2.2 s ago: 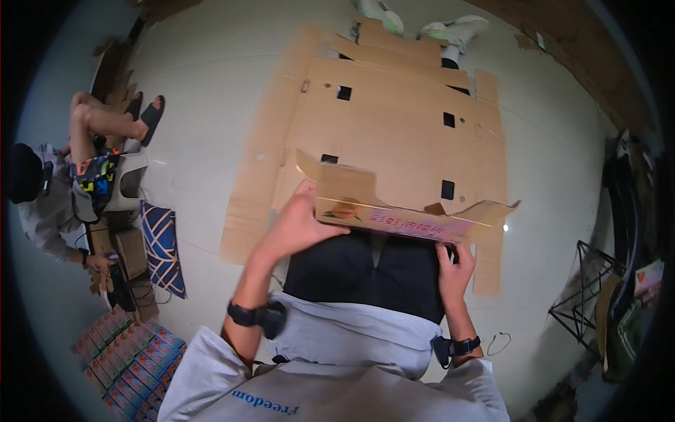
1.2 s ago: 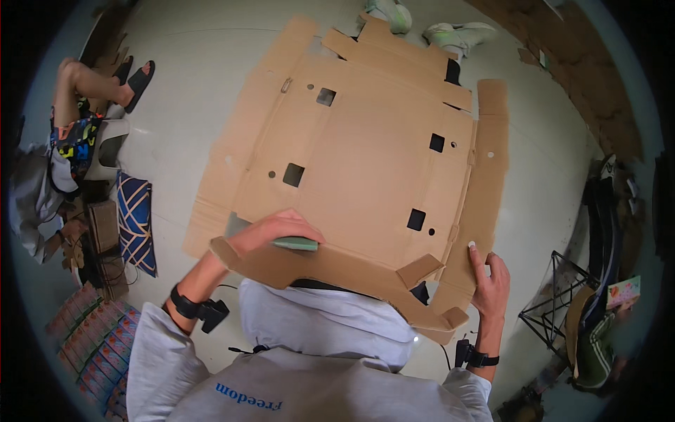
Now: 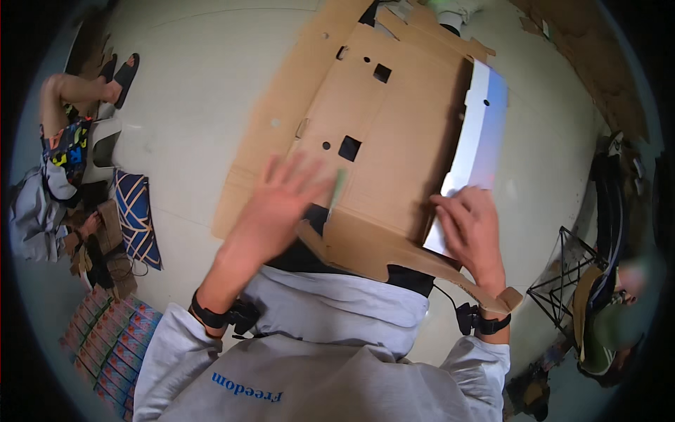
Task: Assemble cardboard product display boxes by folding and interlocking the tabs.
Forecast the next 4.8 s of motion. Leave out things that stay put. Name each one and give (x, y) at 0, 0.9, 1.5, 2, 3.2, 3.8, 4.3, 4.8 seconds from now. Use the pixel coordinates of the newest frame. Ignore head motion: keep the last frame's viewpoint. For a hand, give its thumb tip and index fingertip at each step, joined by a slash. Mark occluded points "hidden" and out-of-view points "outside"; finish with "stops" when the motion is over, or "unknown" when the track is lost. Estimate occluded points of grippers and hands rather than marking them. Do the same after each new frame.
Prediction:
peach-print cardboard display box: (382, 158) (394, 141) (409, 142) (387, 142) (385, 129) (381, 126) (381, 128) (380, 121)
left hand: (292, 209)/(328, 175) (248, 203)/(290, 150) (336, 221)/(367, 203) (284, 238)/(332, 232) (293, 161)/(282, 145) (305, 151)/(301, 132) (306, 137)/(308, 132) (307, 128)/(305, 104)
right hand: (438, 217)/(435, 209) (462, 175)/(480, 149) (452, 177)/(472, 142) (412, 186)/(446, 150) (461, 185)/(457, 177) (451, 173)/(449, 192) (442, 164)/(443, 175) (446, 173)/(446, 152)

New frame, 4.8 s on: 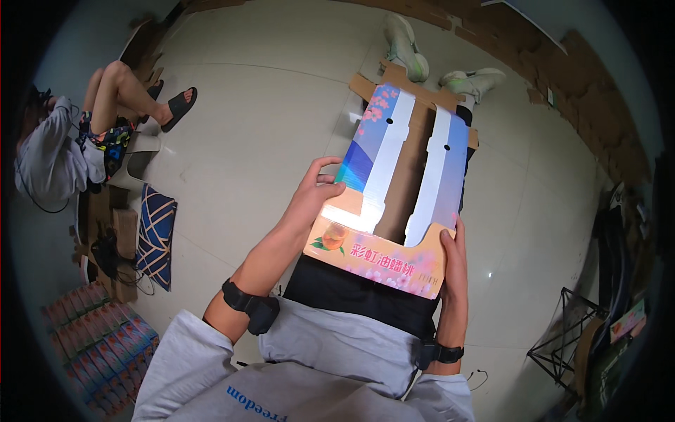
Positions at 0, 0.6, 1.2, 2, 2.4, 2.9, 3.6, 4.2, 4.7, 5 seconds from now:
peach-print cardboard display box: (397, 185) (392, 236) (395, 238) (403, 239) (403, 237) (399, 233) stops
left hand: (342, 183)/(341, 165) (408, 160)/(403, 133) (410, 155)/(397, 142) (407, 140)/(391, 126) (390, 129)/(362, 114) (387, 126)/(376, 119) (380, 125)/(373, 140) (374, 121)/(366, 116) (385, 118)/(371, 108) (381, 102)/(379, 105)
right hand: (447, 229)/(448, 213) (432, 290)/(453, 250) (462, 178)/(467, 150) (448, 149)/(451, 151) (451, 152)/(469, 160) (450, 151)/(444, 158) (451, 154)/(442, 162) (458, 143)/(447, 161) (466, 141)/(452, 158) (475, 147)/(452, 158)

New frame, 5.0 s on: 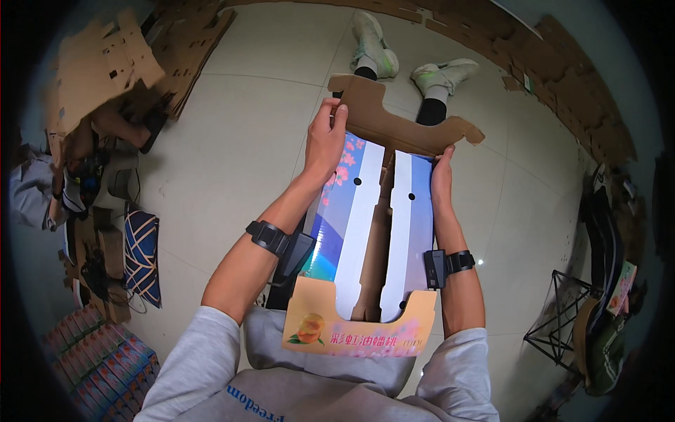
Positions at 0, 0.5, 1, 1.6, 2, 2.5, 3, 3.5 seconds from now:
left hand: (343, 108)/(342, 110) (315, 113)/(339, 140) (327, 149)/(337, 147) (340, 153)/(340, 132) (334, 148)/(317, 143) (331, 146)/(315, 139) (344, 186)/(321, 155) (343, 184)/(335, 149)
right hand: (449, 145)/(426, 156) (455, 164)/(439, 162) (450, 178)/(445, 153) (438, 166)/(432, 181) (439, 168)/(432, 190) (437, 172)/(435, 182) (440, 174)/(436, 175) (392, 171)/(394, 138)

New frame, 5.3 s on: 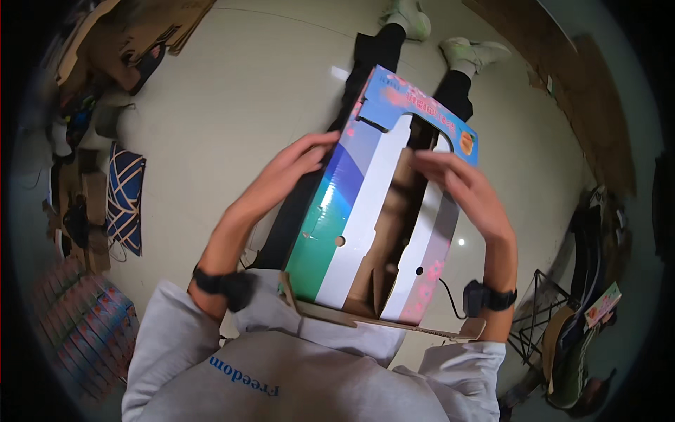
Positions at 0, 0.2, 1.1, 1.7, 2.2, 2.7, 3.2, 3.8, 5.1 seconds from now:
peach-print cardboard display box: (385, 206) (395, 201) (433, 225) (414, 207) (406, 190) (403, 198) (407, 183) (480, 211) (573, 186)
left hand: (324, 152)/(337, 141) (262, 276)/(292, 238) (295, 239)/(303, 211) (309, 199)/(309, 182) (324, 172)/(322, 170) (322, 191)/(316, 186) (317, 175)/(316, 166) (302, 160)/(311, 151) (271, 136)/(266, 146)
right hand: (442, 176)/(421, 158) (473, 233)/(457, 213) (443, 257)/(447, 249) (440, 243)/(439, 242) (443, 219)/(440, 228) (437, 217)/(439, 217) (430, 222)/(435, 199) (481, 262)/(468, 245) (446, 173)/(452, 164)

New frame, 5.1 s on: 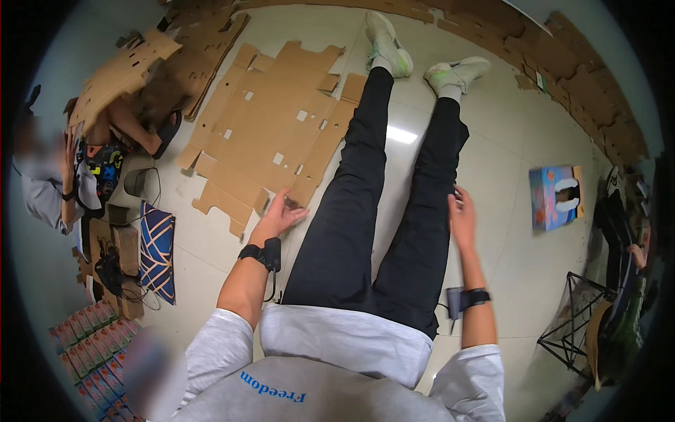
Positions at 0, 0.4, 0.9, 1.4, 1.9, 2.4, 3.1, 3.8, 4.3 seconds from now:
peach-print cardboard display box: (270, 129) (264, 104) (365, 191) (358, 157) (370, 165) (380, 162) (377, 191) (379, 200) (377, 201)
left hand: (289, 190)/(287, 199) (257, 150)/(264, 148) (503, 295)/(499, 329) (489, 302)/(483, 338) (286, 219)/(280, 196) (348, 245)/(359, 205) (335, 268)/(348, 252) (267, 225)/(280, 202) (251, 227)/(239, 192)
right hand: (453, 196)/(458, 186) (454, 217)/(453, 214) (345, 269)/(358, 266) (373, 235)/(381, 220) (413, 248)/(415, 241) (503, 269)/(505, 246) (488, 247)/(495, 220) (399, 254)/(407, 259) (401, 252)/(408, 254)

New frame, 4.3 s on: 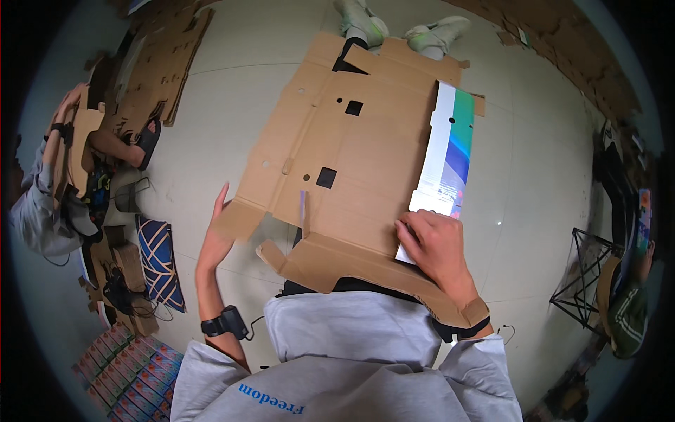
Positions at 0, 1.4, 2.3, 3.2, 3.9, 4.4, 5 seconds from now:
peach-print cardboard display box: (369, 174) (398, 175) (397, 183) (403, 220) stops
left hand: (244, 221)/(227, 188) (337, 234)/(327, 211) (346, 174)/(324, 115) (381, 176)/(379, 140) (381, 178)/(388, 133) (378, 174)/(390, 135) (371, 170)/(378, 126)
right hand: (402, 226)/(410, 227) (460, 207)/(445, 213) (364, 280)/(388, 251) (432, 203)/(435, 164) (414, 204)/(415, 147) stops

